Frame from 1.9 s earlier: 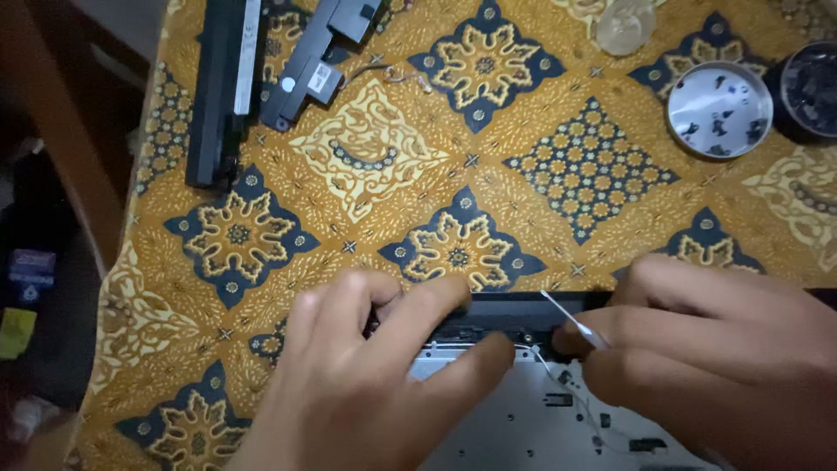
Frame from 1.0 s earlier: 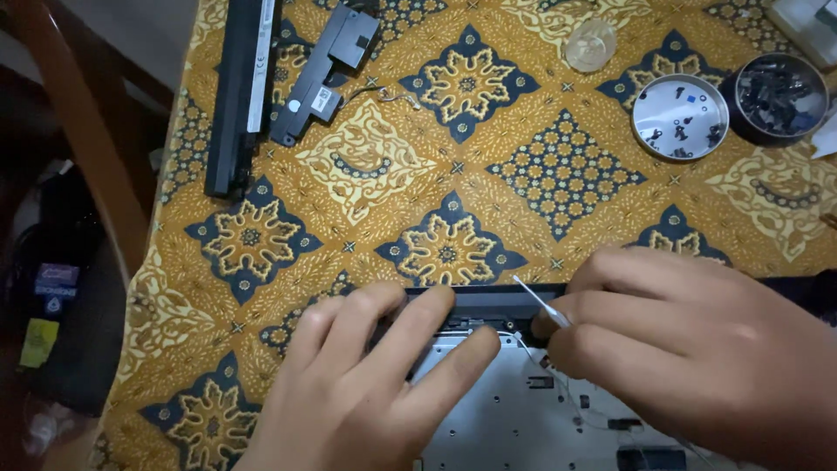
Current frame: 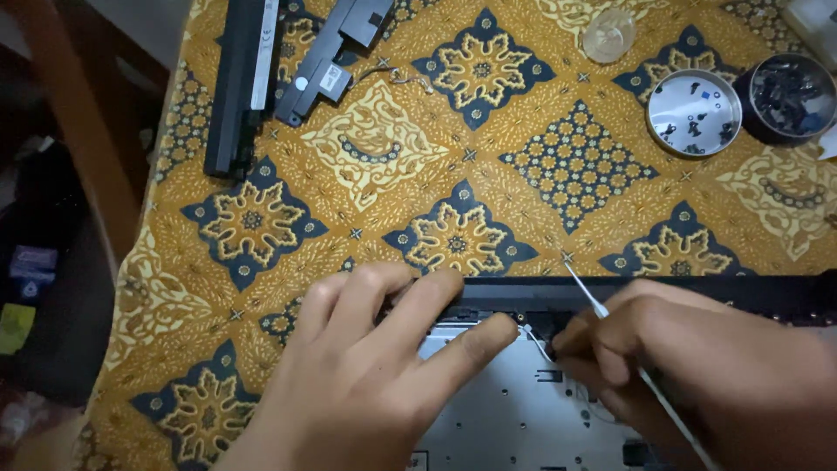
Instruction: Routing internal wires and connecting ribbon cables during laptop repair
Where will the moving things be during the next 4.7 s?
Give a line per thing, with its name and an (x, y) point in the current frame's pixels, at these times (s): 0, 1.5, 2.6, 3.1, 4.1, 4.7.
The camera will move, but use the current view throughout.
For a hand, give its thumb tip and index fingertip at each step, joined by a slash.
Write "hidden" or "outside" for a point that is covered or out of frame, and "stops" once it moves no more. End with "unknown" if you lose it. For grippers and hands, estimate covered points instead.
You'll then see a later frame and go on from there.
thin metal pry tool: (641, 372) (672, 388) (709, 361) (695, 383) (685, 381) (607, 385)
white antenna wire: (555, 365) (561, 372) (537, 328) (564, 358) (560, 360) (529, 337)
left hand: (468, 370)/(500, 330) (481, 354)/(514, 316) (471, 338)/(495, 325) (461, 340)/(505, 321) (472, 334)/(500, 324) (474, 331)/(500, 314)
right hand: (638, 385)/(613, 386) (600, 423)/(590, 405) (615, 322)/(676, 375) (607, 403)/(591, 376) (617, 407)/(585, 379) (588, 404)/(549, 371)

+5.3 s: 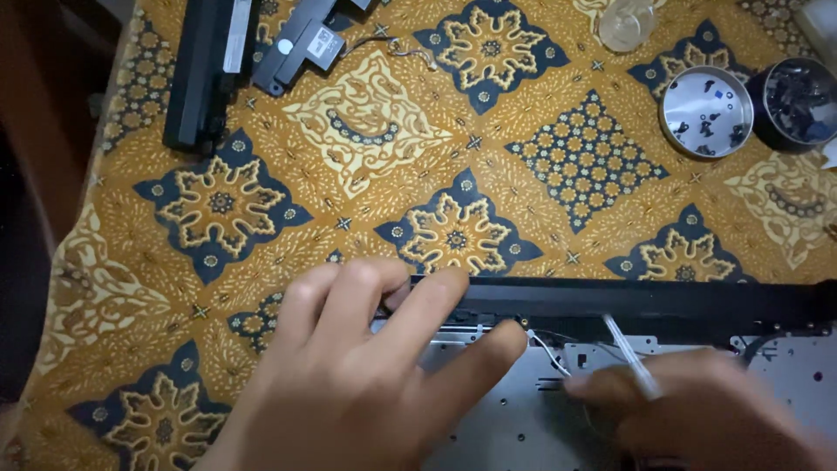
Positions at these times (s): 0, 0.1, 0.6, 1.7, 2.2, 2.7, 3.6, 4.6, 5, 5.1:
thin metal pry tool: (649, 386) (684, 368) (644, 396) (632, 396) (627, 395) (622, 393) (639, 380) (621, 394) (647, 391) (663, 378)
black antenna wire: (586, 343) (586, 343) (586, 343) (586, 343) (586, 343) (586, 343) (570, 342) (563, 352) (571, 361) (572, 353)
left hand: (492, 338)/(508, 327) (489, 338)/(511, 325) (484, 345)/(521, 316) (487, 345)/(507, 328) (485, 333)/(525, 303) (474, 329)/(511, 319) (479, 353)/(529, 318) (476, 332)/(505, 329) (481, 331)/(504, 330) (488, 334)/(510, 323)
right hand: (608, 426)/(580, 392) (668, 408)/(641, 364) (631, 401)/(613, 385) (632, 412)/(605, 395) unknown

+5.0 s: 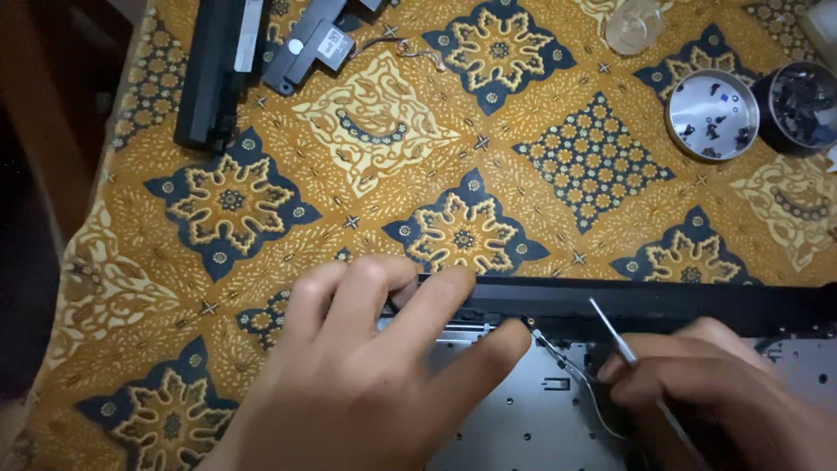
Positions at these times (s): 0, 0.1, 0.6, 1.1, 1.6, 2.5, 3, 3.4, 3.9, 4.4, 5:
thin metal pry tool: (650, 389) (666, 375) (659, 389) (640, 405) (633, 405) (649, 401) (640, 400) (644, 397) (646, 399) (663, 406) (673, 404)
black antenna wire: (575, 358) (576, 350) (579, 352) (570, 361) (566, 368) (576, 372) (571, 372) (576, 370) (575, 372) (564, 374) (568, 371)
left hand: (488, 327)/(510, 326) (494, 330)/(516, 319) (493, 335)/(524, 324) (489, 340)/(524, 323) (488, 341)/(515, 330) (489, 346)/(534, 326) (501, 372)/(531, 328) (481, 351)/(536, 328) (492, 350)/(538, 326) (486, 366)/(543, 322) (474, 331)/(522, 312)
right hand: (630, 401)/(614, 388) (636, 371)/(622, 377) (634, 469)/(615, 413) outside/(596, 425) outside/(600, 444) (638, 407)/(599, 380) (631, 414)/(590, 384) (638, 411)/(601, 385) (632, 399)/(592, 386) (626, 380)/(592, 389) (643, 377)/(603, 369)

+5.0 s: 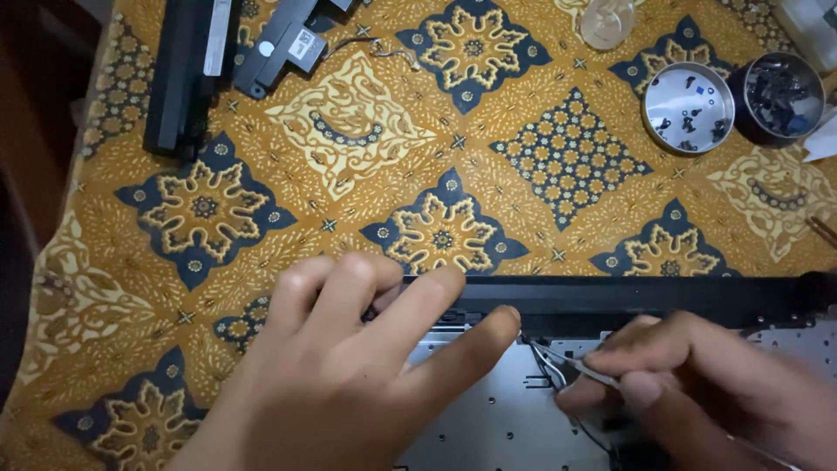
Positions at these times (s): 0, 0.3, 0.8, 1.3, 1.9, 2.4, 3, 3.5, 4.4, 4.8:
thin metal pry tool: (654, 403) (622, 394) (624, 396) (621, 399) (631, 411) (641, 397) (625, 405) (618, 402) (633, 406) (669, 417)
white antenna wire: (552, 368) (541, 349) (537, 353) (541, 366) (561, 379) (554, 393) (555, 388) (558, 375) (538, 411) (555, 407)
black antenna wire: (548, 374) (547, 371) (549, 371) (552, 378) (557, 375) (558, 367) (554, 366) (557, 365) (557, 370) (574, 387)
left hand: (451, 338)/(498, 318) (484, 379)/(499, 316) (464, 360)/(497, 316) (447, 332)/(497, 319) (447, 365)/(515, 340) (462, 369)/(520, 364) (474, 370)/(523, 371) (471, 372)/(530, 370) (441, 353)/(507, 353) (445, 360)/(512, 350)
right hand: (624, 377)/(585, 369) (624, 385)/(588, 373) (617, 387)/(586, 383) (617, 385)/(580, 377) (560, 421)/(588, 441) (609, 408)/(593, 402) (597, 440)/(568, 424) (618, 416)/(586, 392) (593, 392)/(594, 397) (615, 467)/(643, 451)

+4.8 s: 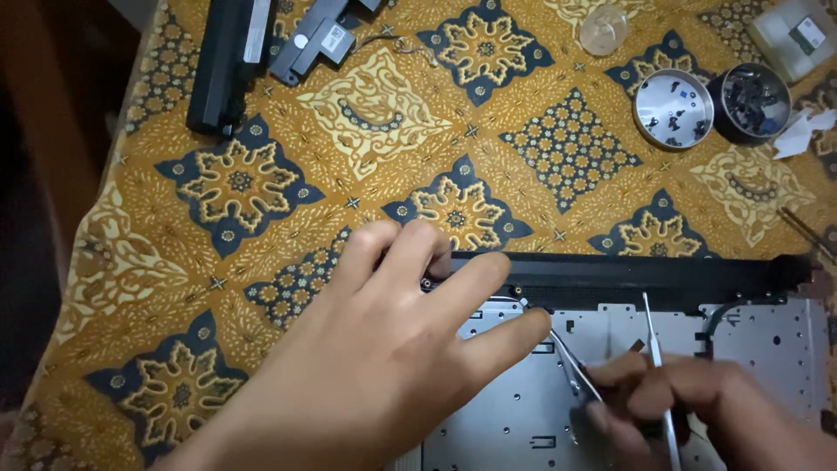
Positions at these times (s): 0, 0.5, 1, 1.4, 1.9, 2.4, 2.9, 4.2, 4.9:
thin metal pry tool: (662, 386) (696, 420) (646, 386) (650, 381) (662, 351) (646, 391) (648, 422) (728, 391) (719, 404)
white antenna wire: (568, 357) (583, 389) (586, 356) (583, 357) (597, 330) (583, 350) (586, 388) (701, 368) (650, 367)
black antenna wire: (575, 362) (578, 366) (572, 347) (565, 358) (572, 330) (572, 354) (575, 385) (614, 367) (602, 377)
left hand: (468, 321)/(528, 311) (487, 324)/(542, 318) (516, 363)/(551, 325) (533, 360)/(550, 328) (544, 360)/(550, 330) (536, 364)/(583, 328) (562, 381)/(594, 352) (601, 386)/(573, 367) (604, 382)/(586, 349)
right hand: (613, 434)/(638, 416) outside (597, 378)/(622, 376) (607, 407)/(649, 430) (617, 328)/(625, 340) (607, 403)/(644, 419) (594, 413)/(607, 435) (654, 362)/(685, 399) (648, 388)/(730, 440)

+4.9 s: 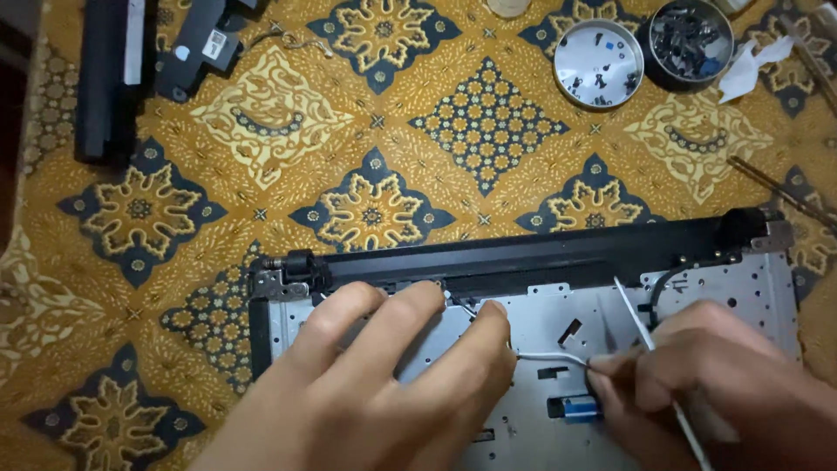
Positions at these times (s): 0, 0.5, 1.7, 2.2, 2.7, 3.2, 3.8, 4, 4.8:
thin metal pry tool: (664, 377) (651, 375) (584, 371) (591, 344) (663, 389) (651, 378) (657, 400) (665, 394) (632, 362)
white antenna wire: (549, 356) (545, 356) (515, 347) (522, 349) (550, 335) (553, 334) (571, 353) (566, 348) (531, 349)
black antenna wire: (549, 360) (545, 362) (516, 359) (525, 353) (550, 348) (523, 359) (577, 352) (560, 342) (534, 345)
left hand: (512, 375)/(496, 341) (516, 384)/(501, 360) (469, 365)/(490, 342) (461, 370)/(502, 366) (508, 386)/(503, 364) (502, 398)/(534, 362) (512, 368)/(536, 343) (488, 352)/(523, 326) (486, 337)/(481, 351)
right hand: (596, 367)/(676, 414) (584, 378)/(609, 391) (536, 375)/(553, 383) (550, 361)/(559, 364) (589, 390)/(623, 392) (618, 386)/(624, 400) (626, 401)/(633, 414) (630, 408)/(644, 421) (584, 376)/(585, 377)

